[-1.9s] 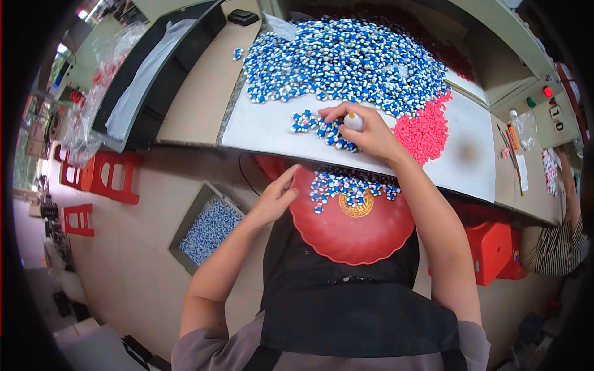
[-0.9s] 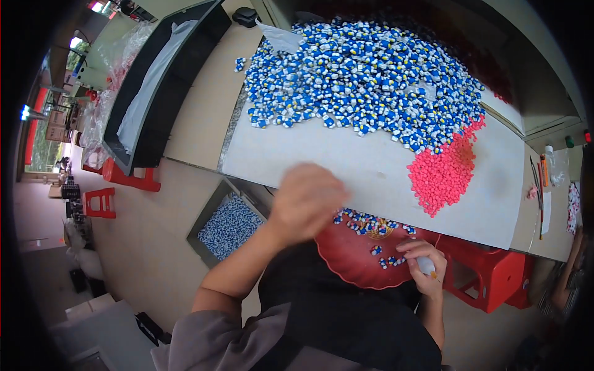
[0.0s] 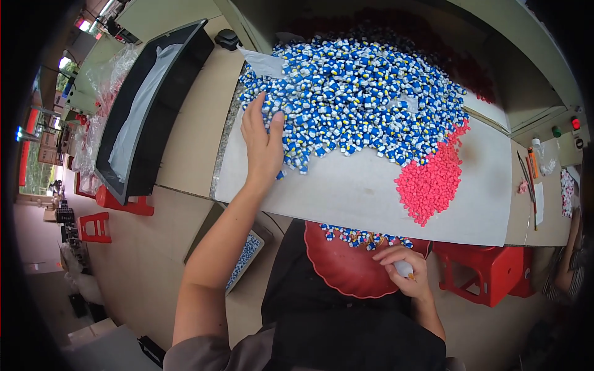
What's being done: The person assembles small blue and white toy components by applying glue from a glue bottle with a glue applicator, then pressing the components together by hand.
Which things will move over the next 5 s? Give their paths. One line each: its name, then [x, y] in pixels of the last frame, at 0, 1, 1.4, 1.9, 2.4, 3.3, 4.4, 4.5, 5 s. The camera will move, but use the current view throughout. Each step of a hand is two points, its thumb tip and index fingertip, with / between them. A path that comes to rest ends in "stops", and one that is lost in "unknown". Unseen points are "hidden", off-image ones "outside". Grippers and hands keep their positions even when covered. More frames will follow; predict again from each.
small glue bottle with orange nozzle: [404, 269] [413, 275] [413, 267] [414, 268] [415, 270] [414, 265] [408, 275] [421, 253] [426, 94]
large white tissue paper: [263, 63] [305, 46] [298, 52] [305, 35] [311, 13] [345, 39] [271, 48] [270, 52] [365, 53]
left hand: [280, 115]/[263, 96] [302, 22]/[297, 21] [305, 21]/[305, 18] outside [282, 4]/outside [357, 16]/[373, 9] [241, 24]/[248, 31] [257, 26]/[266, 40] [373, 57]/[371, 54]
right hand: [389, 266]/[385, 262] [397, 274]/[395, 268] [399, 267]/[396, 261] unknown

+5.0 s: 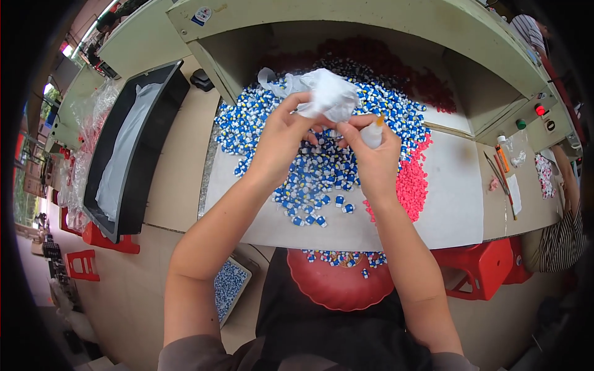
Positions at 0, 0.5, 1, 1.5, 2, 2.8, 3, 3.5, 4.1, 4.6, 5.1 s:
small glue bottle with orange nozzle: [373, 134] [391, 146] [416, 152] [490, 180] [490, 191] [491, 186] [485, 161] [451, 132] [497, 170] [503, 154] [507, 157]
large white tissue paper: [325, 94] [344, 103] [372, 135] [466, 156] [467, 167] [465, 163] [455, 135] [409, 107] [461, 141] [476, 135] [481, 138]
white tissue paper scrap: hidden hidden hidden [293, 100] [295, 97] [293, 91] [316, 62] [369, 144] hidden hidden hidden
white tissue paper scrap: [370, 134] [370, 134] [370, 134] [370, 134] [370, 134] [370, 134] [370, 134] [370, 134] [370, 134] [381, 109] [394, 78]
left hand: [324, 110]/[324, 105] [320, 115]/[326, 89] [377, 112]/[374, 94] [300, 107]/[297, 97] [276, 77]/[277, 74] [274, 94]/[271, 88] [304, 61]/[299, 55] [344, 112]/[359, 69] [221, 142]/[222, 134] [400, 122]/[399, 119] [402, 55]/[400, 51]
right hand: [338, 132]/[346, 123] [363, 131]/[365, 126] [381, 144]/[393, 106] [472, 159]/[477, 144] [471, 174]/[479, 159] [471, 165]/[478, 153] [460, 148]/[469, 135] [417, 131]/[422, 105] [476, 159]/[486, 142] [488, 147]/[492, 137] [488, 148]/[491, 137]

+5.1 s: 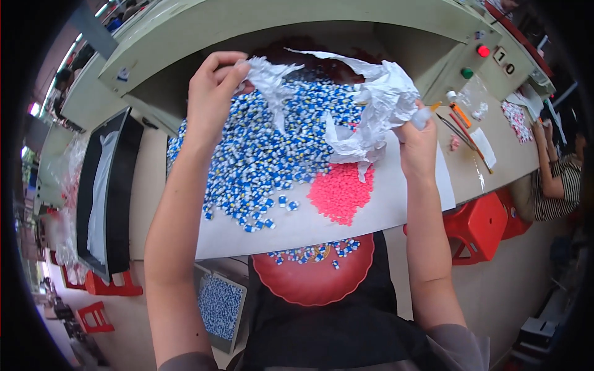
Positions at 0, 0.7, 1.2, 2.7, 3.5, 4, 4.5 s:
small glue bottle with orange nozzle: [422, 116] [325, 103] hidden [249, 208] [154, 268] [165, 247] [232, 272]
large white tissue paper: [381, 107] [256, 103] [282, 132] [132, 199] [142, 249] [108, 195] [125, 158]
left hand: [246, 65]/[248, 60] [243, 83]/[238, 53] [271, 103]/[265, 81] [139, 215]/[134, 209] [138, 248]/[143, 237] [97, 186]/[97, 177] [127, 163]/[124, 159]
right hand: [392, 115]/[395, 100] [292, 108]/[292, 88] [287, 127]/[296, 107] [236, 214]/[235, 209] [150, 264]/[142, 256] [159, 245]/[154, 226] [221, 262]/[224, 251]

